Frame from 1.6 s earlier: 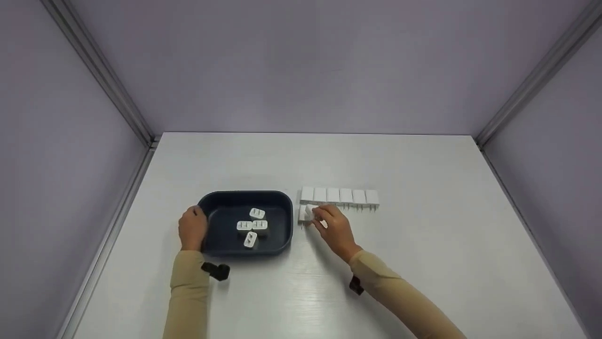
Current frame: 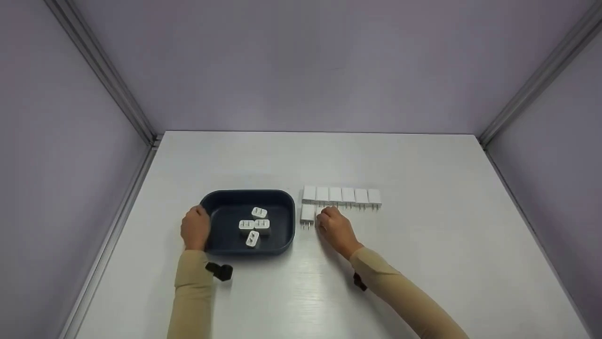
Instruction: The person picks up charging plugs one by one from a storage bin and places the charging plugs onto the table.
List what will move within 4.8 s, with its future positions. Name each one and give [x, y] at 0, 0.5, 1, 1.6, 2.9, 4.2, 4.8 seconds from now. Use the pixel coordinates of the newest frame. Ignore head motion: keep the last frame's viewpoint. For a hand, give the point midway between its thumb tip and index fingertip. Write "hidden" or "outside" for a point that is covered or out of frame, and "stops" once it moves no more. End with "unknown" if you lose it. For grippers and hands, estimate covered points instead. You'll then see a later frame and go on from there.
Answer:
right hand: [322, 219] [321, 220] [320, 220] [317, 223] [282, 228] [266, 222] [266, 224]

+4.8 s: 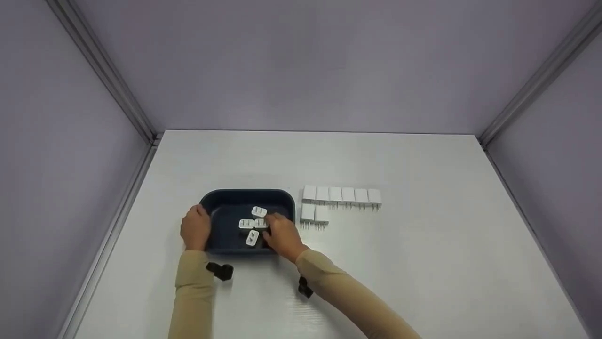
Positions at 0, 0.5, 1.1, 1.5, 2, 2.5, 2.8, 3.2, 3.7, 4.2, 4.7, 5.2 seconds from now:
white charging plug: [261, 224] [261, 225] [261, 225] [263, 225] [268, 228] [272, 231] [278, 229] [284, 224] [294, 218] [308, 217] [321, 221] [333, 220]
right hand: [266, 224] [267, 224] [266, 223] [266, 223] [272, 228] [277, 230] [283, 228] [289, 224] [299, 218] [314, 218] [326, 222] [338, 221]

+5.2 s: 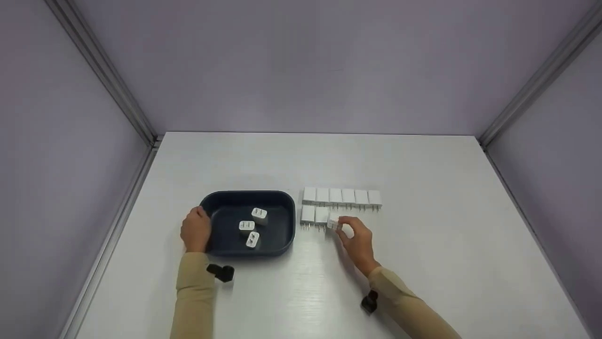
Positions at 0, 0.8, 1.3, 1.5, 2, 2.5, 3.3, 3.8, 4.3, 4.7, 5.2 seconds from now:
right hand: [338, 222] [339, 223] [338, 221] [338, 221] [336, 220] [338, 222] [326, 221] [307, 229] [290, 231] [282, 232] [271, 230]

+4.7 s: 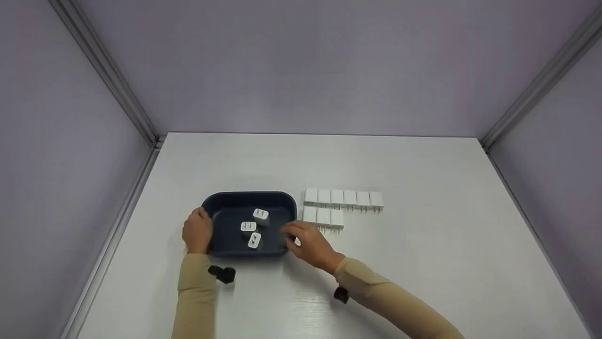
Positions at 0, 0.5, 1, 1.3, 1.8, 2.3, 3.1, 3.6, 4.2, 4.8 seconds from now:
white charging plug: [254, 241] [254, 241] [254, 241] [254, 241] [253, 241] [253, 241] [258, 242] [261, 240] [264, 236] [274, 226]
right hand: [283, 233] [273, 231] [264, 231] [264, 227] [256, 229] [253, 237] [259, 242] [261, 239] [265, 235] [276, 226]

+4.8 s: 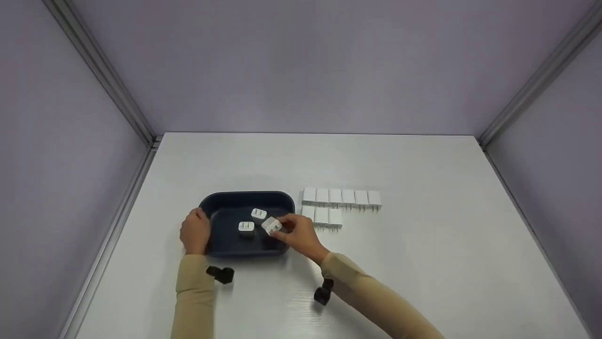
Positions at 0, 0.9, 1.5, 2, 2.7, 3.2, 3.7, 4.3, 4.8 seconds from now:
white charging plug: [272, 226] [279, 227] [295, 220] [306, 219] [324, 220] [340, 220] [348, 221] stops
right hand: [274, 226] [283, 227] [298, 222] [309, 221] [327, 222] [343, 222] [351, 222] stops

